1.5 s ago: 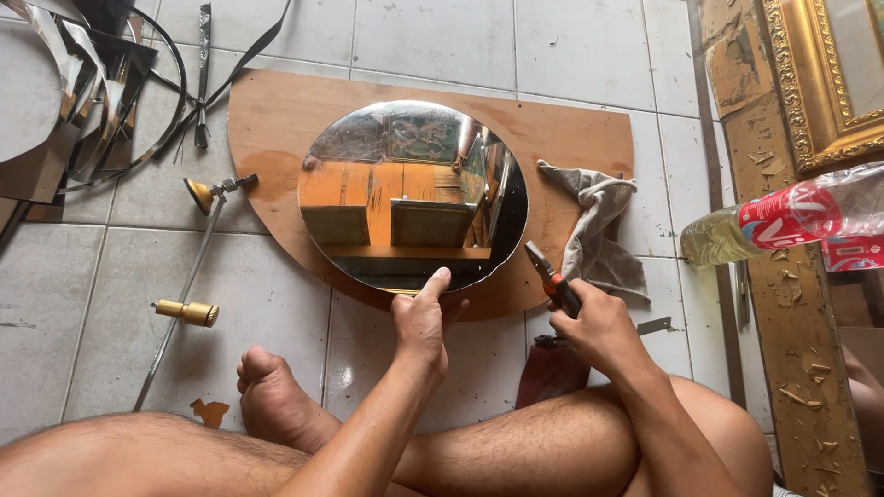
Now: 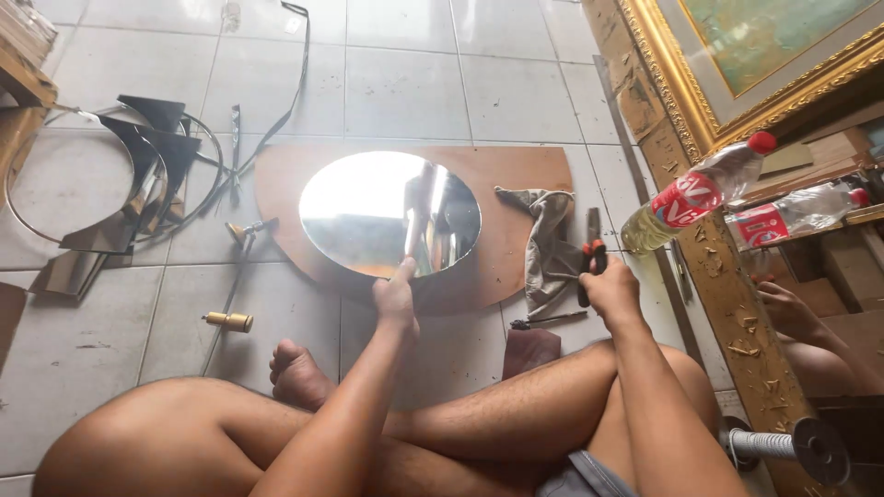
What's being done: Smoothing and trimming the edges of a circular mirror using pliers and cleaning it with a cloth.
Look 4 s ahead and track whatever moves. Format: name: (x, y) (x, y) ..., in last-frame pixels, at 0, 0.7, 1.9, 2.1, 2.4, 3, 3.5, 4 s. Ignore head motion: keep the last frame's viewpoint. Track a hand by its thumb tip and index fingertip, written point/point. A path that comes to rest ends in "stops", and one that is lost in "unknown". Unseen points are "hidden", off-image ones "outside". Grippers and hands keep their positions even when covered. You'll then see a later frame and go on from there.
round mirror: (389, 217) (339, 189) (331, 176) (333, 178) (348, 176) (369, 168) (389, 170) (405, 210)
pliers with black and orange handles: (593, 251) hidden (599, 277) (599, 277) (599, 277) (599, 277) (599, 277) hidden
beige cloth: (548, 248) (548, 248) (408, 292) (538, 244) (463, 245) (513, 228) (559, 213) (559, 213)
maroon sandpaper piece: (530, 351) (530, 351) (530, 351) (530, 351) (530, 351) (530, 351) (530, 351) (571, 236)
left hand: (413, 256)/(398, 269) (376, 238)/(369, 251) (369, 227)/(365, 234) (369, 226)/(366, 233) (382, 230)/(378, 233) (396, 232)/(390, 230) (411, 236)/(406, 234) (415, 247)/(411, 256)
right hand: (585, 278)/(590, 271) (588, 270)/(629, 263) (413, 308)/(408, 287) (545, 255)/(548, 229) (469, 258)/(466, 238) (441, 252)/(431, 252) (519, 318)/(559, 338) (583, 216)/(600, 213)

